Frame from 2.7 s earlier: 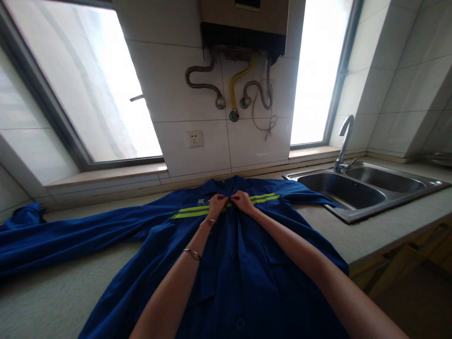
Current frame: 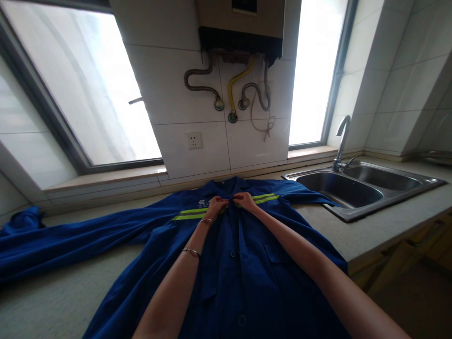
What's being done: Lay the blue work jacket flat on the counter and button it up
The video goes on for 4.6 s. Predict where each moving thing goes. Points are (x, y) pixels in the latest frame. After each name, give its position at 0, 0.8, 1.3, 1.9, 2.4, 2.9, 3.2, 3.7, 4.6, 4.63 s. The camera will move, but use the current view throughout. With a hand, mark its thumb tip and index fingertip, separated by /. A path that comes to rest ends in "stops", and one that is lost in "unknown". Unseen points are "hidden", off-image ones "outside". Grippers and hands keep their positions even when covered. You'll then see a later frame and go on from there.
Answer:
left hand: (230, 203)/(223, 199) (230, 204)/(224, 199) (231, 201)/(225, 197) (229, 199)/(227, 198) (230, 199)/(226, 197) (222, 202)/(222, 197) (224, 206)/(222, 198) (224, 210)/(223, 204) (231, 224)/(225, 223) (230, 225)/(225, 223)
right hand: (233, 200)/(232, 198) (232, 200)/(233, 199) (233, 200)/(232, 199) (233, 199)/(231, 199) (233, 199)/(231, 200) (234, 197)/(230, 199) (233, 202)/(229, 198) (230, 210)/(228, 203) (235, 224)/(235, 215) (233, 224)/(235, 215)

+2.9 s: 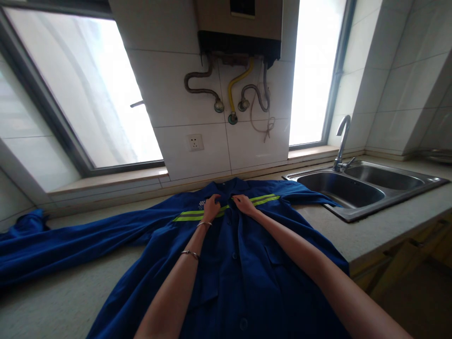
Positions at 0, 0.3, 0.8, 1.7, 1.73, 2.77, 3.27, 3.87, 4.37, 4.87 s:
left hand: (223, 203)/(223, 198) (225, 207)/(223, 199) (225, 211)/(224, 205) (232, 225)/(227, 224) (231, 226)/(226, 224) (230, 227)/(226, 230) (230, 222)/(226, 226) (235, 222)/(230, 227) (235, 222)/(233, 225) (236, 223)/(234, 226)
right hand: (235, 198)/(231, 200) (234, 203)/(230, 199) (231, 211)/(229, 204) (236, 225)/(236, 216) (234, 225)/(235, 216) (241, 226)/(236, 223) (237, 226)/(239, 226) (239, 221)/(237, 219) stops

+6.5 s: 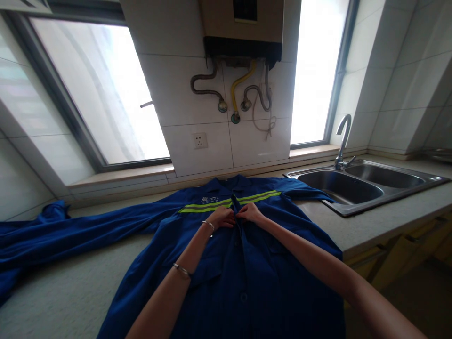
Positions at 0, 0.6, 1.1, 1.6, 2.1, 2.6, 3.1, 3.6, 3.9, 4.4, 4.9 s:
left hand: (236, 213)/(235, 215) (238, 214)/(234, 217) (237, 214)/(235, 215) (235, 214)/(232, 209) (237, 212)/(231, 205) (237, 211)/(229, 206) (238, 212)/(232, 208) (238, 217)/(233, 208) (239, 218)/(234, 209) (237, 218)/(236, 209) (237, 219)/(238, 209)
right hand: (235, 217)/(237, 216) (236, 217)/(236, 217) (237, 220)/(238, 213) (236, 218)/(242, 208) stops

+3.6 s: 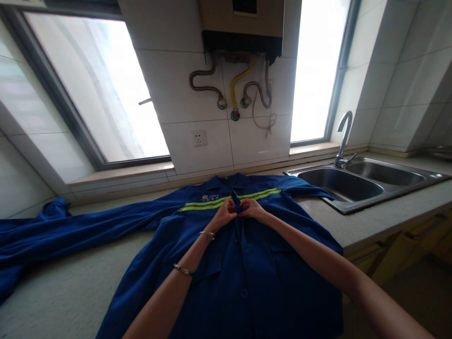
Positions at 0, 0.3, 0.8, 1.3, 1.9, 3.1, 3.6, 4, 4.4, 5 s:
left hand: (238, 214)/(233, 206) (239, 216)/(233, 206) (237, 215)/(235, 207) (237, 216)/(238, 206) (236, 213)/(232, 205) (234, 214)/(230, 203) (236, 249)/(233, 247) (238, 250)/(240, 244) (239, 252)/(236, 248) (242, 238)/(236, 244)
right hand: (238, 216)/(240, 207) (238, 217)/(240, 207) (239, 213)/(240, 206) (240, 214)/(240, 207) (238, 214)/(241, 206) (247, 230)/(248, 231) (240, 251)/(246, 243) (248, 243)/(249, 245) (250, 238)/(248, 238) (250, 231)/(248, 231)

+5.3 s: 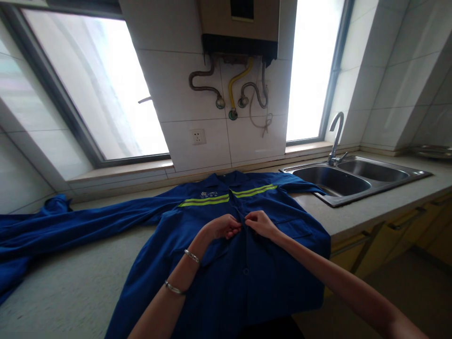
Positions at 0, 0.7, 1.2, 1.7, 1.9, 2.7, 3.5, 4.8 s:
left hand: (242, 226)/(239, 230) (245, 224)/(242, 228) (240, 229)/(240, 226) (244, 227)/(240, 229) (243, 215)/(242, 230) (245, 221)/(238, 231) (244, 223)/(236, 226) unknown
right hand: (246, 222)/(243, 222) (246, 221)/(245, 220) (245, 222)/(242, 225) (241, 225)/(244, 225) (241, 227)/(243, 227) (243, 230)/(245, 229) stops

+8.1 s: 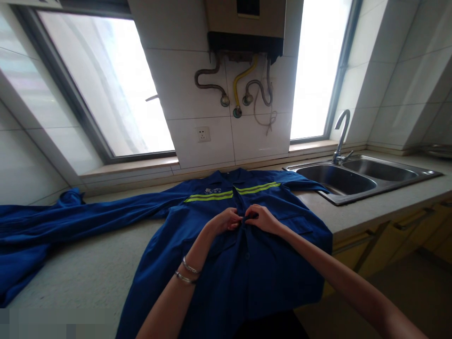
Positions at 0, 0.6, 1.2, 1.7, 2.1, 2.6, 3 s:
left hand: (244, 219)/(239, 215) (247, 234)/(242, 237) (247, 275)/(244, 259) (246, 268)/(241, 262) (253, 275)/(245, 260) (255, 262)/(245, 257) (253, 249)/(247, 248)
right hand: (246, 223)/(246, 218) (248, 226)/(248, 220) (258, 243)/(251, 242) (248, 267)/(251, 244) (259, 265)/(262, 258) (261, 258)/(262, 260) (254, 243)/(257, 242)

